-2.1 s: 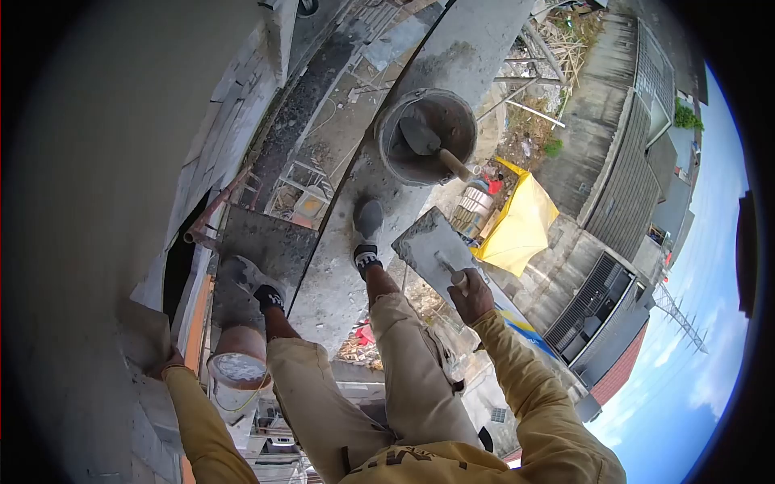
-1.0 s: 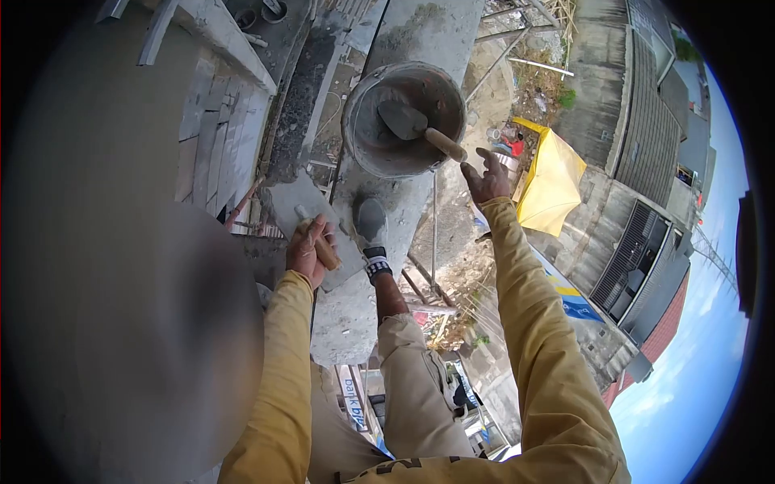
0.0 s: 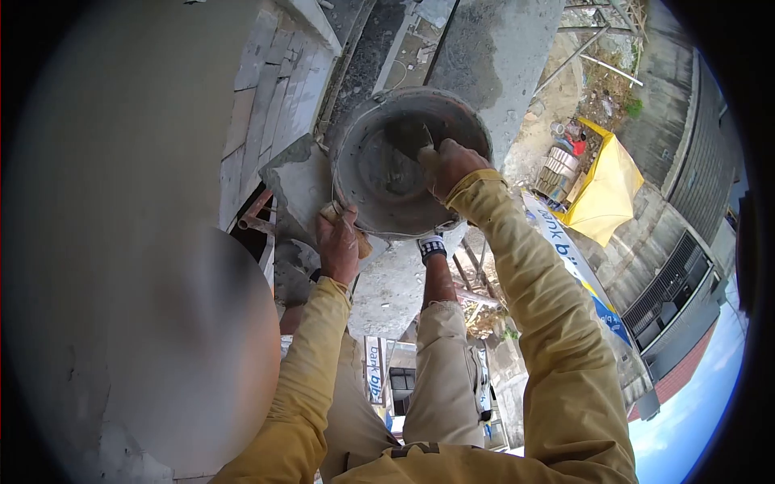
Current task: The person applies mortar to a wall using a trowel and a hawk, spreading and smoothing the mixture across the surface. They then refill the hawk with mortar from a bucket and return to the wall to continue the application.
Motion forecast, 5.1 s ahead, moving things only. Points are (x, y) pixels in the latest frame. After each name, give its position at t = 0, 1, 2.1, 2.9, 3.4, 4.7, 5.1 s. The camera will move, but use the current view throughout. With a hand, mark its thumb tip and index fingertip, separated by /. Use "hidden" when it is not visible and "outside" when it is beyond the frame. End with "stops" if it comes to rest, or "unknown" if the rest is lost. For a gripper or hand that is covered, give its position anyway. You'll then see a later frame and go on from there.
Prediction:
gray mortar bucket: (411, 163) (348, 260) (342, 260) (331, 263) (329, 256) (346, 256) (331, 255)
rounded scoop trowel with wooden handle: (417, 142) (322, 252) (324, 237) (364, 253) (364, 244) (348, 229) (343, 232)
flat rectangular plastering trowel: (309, 197) (267, 250) (256, 249) (251, 231) (244, 228) (245, 227) (239, 236)
left hand: (348, 208)/(339, 203) (292, 261)/(294, 263) (277, 264)/(281, 257) (284, 259)/(280, 249) (279, 254)/(275, 246) (279, 259)/(276, 254) (274, 259)/(271, 258)
right hand: (428, 172)/(433, 161) (351, 283)/(339, 267) (366, 279)/(348, 254) (419, 273)/(382, 259) (419, 271)/(384, 251) (394, 273)/(367, 247) (390, 273)/(363, 249)

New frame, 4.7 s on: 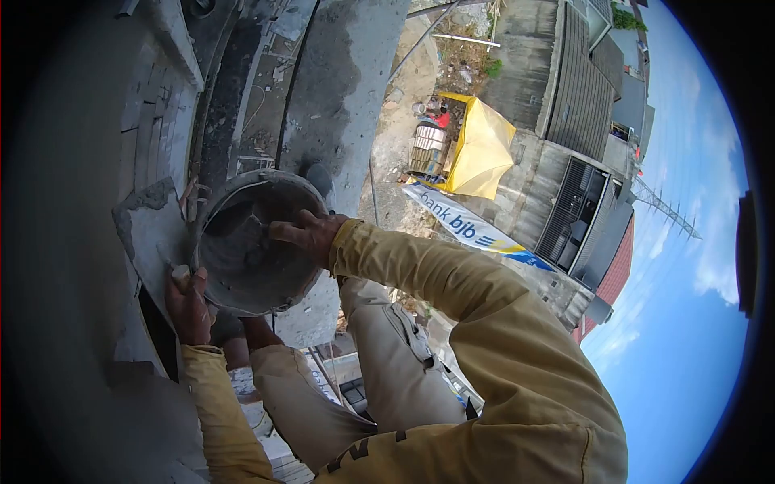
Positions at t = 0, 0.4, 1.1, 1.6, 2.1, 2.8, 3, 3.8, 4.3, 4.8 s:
gray mortar bucket: (258, 242) (236, 247) (225, 257) (226, 243) (278, 234) (260, 196) (272, 205) (366, 127) (361, 127) (373, 122)
rounded scoop trowel with wooden handle: (252, 221) (247, 226) (249, 256) (258, 216) (256, 245) (295, 210) (303, 217) (353, 164) (337, 146) (309, 151)
flat rectangular plastering trowel: (157, 248) (155, 258) (148, 261) (156, 246) (144, 239) (157, 269) (173, 268) (254, 148) (250, 142) (267, 204)
left hand: (197, 270)/(192, 269) (192, 271)/(188, 273) (188, 276)/(181, 274) (204, 259)/(196, 264) (191, 267)/(182, 267) (187, 256)/(186, 258) (205, 253)/(198, 254) (289, 177)/(290, 166) (293, 175)/(290, 169) (283, 203)/(262, 199)
right hand: (306, 248)/(274, 232) (302, 248)/(270, 233) (310, 259)/(279, 253) (304, 239)/(276, 218) (320, 255)/(285, 247) (353, 278)/(336, 249) (362, 297)/(339, 264) (399, 265)/(369, 224) (385, 257)/(354, 214) (352, 245)/(328, 209)

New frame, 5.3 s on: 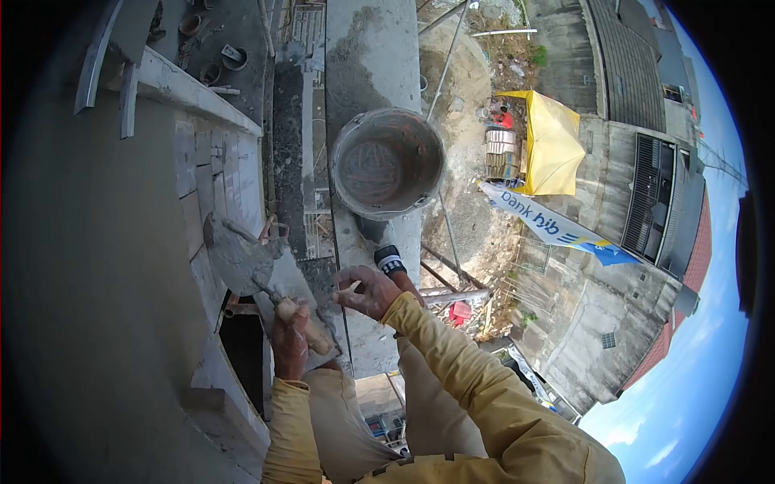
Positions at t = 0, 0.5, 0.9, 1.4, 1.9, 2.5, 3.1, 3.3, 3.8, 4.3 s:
gray mortar bucket: (387, 163) (387, 165) (344, 200) (562, 166) (546, 139) hidden hidden hidden hidden hidden
rounded scoop trowel with wooden handle: (256, 276) (247, 316) (223, 343) (229, 330) (235, 323) (242, 327) (264, 299) (275, 286) (289, 272) (270, 314)
flat rectangular plastering trowel: (298, 302) (288, 340) (272, 366) (276, 359) (285, 352) (291, 351) (307, 320) (311, 294) (323, 271) (376, 230)
left hand: (303, 311)/(302, 301) (287, 351)/(288, 339) (259, 367)/(257, 358) (267, 362)/(263, 352) (279, 364)/(276, 353) (286, 369)/(285, 358) (316, 347)/(311, 337) (337, 333)/(328, 321) (351, 328)/(344, 311) (331, 355)/(324, 341)
right hand: (338, 300)/(334, 273) (363, 217)/(368, 212) (373, 208)/(369, 225) (617, 209)/(616, 215) (423, 263)/(421, 253) (394, 312)/(394, 300) (356, 335)/(354, 333) (349, 326)/(340, 319) (332, 290)/(330, 291) (369, 257)/(386, 238)

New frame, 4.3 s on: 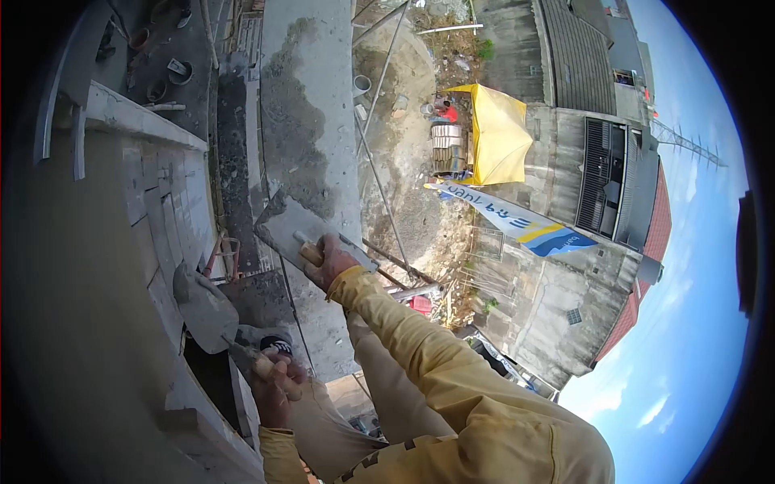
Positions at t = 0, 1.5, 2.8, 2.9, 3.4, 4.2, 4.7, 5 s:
rounded scoop trowel with wooden handle: (222, 332) (131, 241) (74, 399) (73, 413) (94, 308) (94, 348) (77, 388) (86, 325)
flat rectangular plastering trowel: (310, 242) (207, 53) (61, 275) (42, 266) (69, 111) (51, 241) (41, 193) (24, 203)
left hand: (280, 364)/(274, 352) (155, 291)/(168, 271) (127, 434)/(119, 393) (131, 444)/(119, 404) (144, 360)/(139, 327) (131, 390)/(140, 359) (120, 418)/(119, 388) (120, 370)/(127, 337)
right hand: (306, 269)/(321, 249) (203, 96)/(187, 96) (51, 268)/(57, 254) (52, 267)/(54, 258) (64, 159)/(52, 139) (44, 215)/(40, 182) (52, 168)/(61, 129) (37, 195)/(51, 166)

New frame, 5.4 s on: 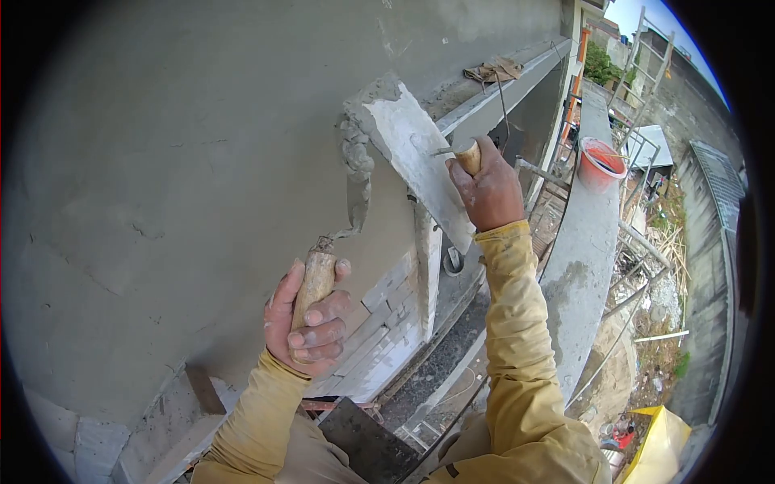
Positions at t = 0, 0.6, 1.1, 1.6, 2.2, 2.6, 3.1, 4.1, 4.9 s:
rounded scoop trowel with wooden handle: (348, 212) (444, 245) (463, 285) (485, 319) (489, 327) (502, 351) (504, 361) (504, 313) (524, 301)
flat rectangular plastering trowel: (415, 157) (547, 260) (564, 315) (564, 335) (571, 353) (574, 362) (576, 365) (581, 330) (557, 308)
left hand: (299, 266)/(345, 271) (404, 290)/(420, 296) (423, 309)/(431, 316) (444, 341)/(442, 348) (439, 338)/(445, 353) (455, 356)/(454, 367) (463, 366)/(457, 377) (466, 328)/(472, 344) (514, 321)/(525, 334)
right hand: (455, 164)/(474, 150) (576, 263)/(585, 250) (595, 304)/(591, 291) (593, 315)/(584, 300) (600, 332)/(592, 317) (601, 338)/(593, 324) (598, 339)/(590, 322) (591, 338)/(596, 329) (527, 343)/(552, 319)

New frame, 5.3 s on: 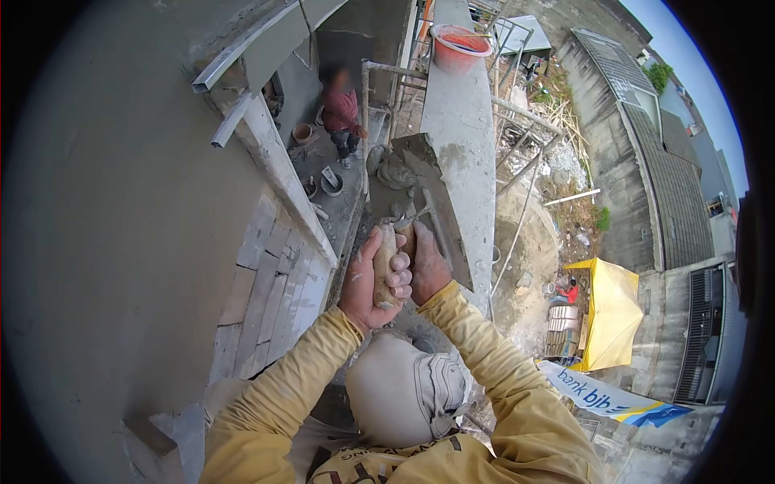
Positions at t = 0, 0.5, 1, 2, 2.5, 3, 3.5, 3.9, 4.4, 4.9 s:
rounded scoop trowel with wooden handle: (390, 206) (395, 213) (385, 164) (344, 153) (255, 258) (258, 284) (242, 306) (245, 305) (229, 308) (225, 310)
flat rectangular plastering trowel: (432, 208) (437, 223) (465, 252) (438, 263) (365, 153) hidden hidden hidden hidden hidden
left hand: (375, 232)/(399, 242) (379, 242)/(407, 247) (358, 217)/(395, 219) (293, 211)/(274, 171) (238, 324)/(224, 298) (235, 348)/(223, 319) (227, 364)/(214, 336) (235, 356)/(223, 329) (220, 364)/(209, 337) (220, 365)/(209, 341)
right hand: (397, 263)/(412, 223) (400, 278)/(410, 239) (464, 271)/(474, 252) (340, 88)/(327, 69) (193, 52)/(184, 37) unknown

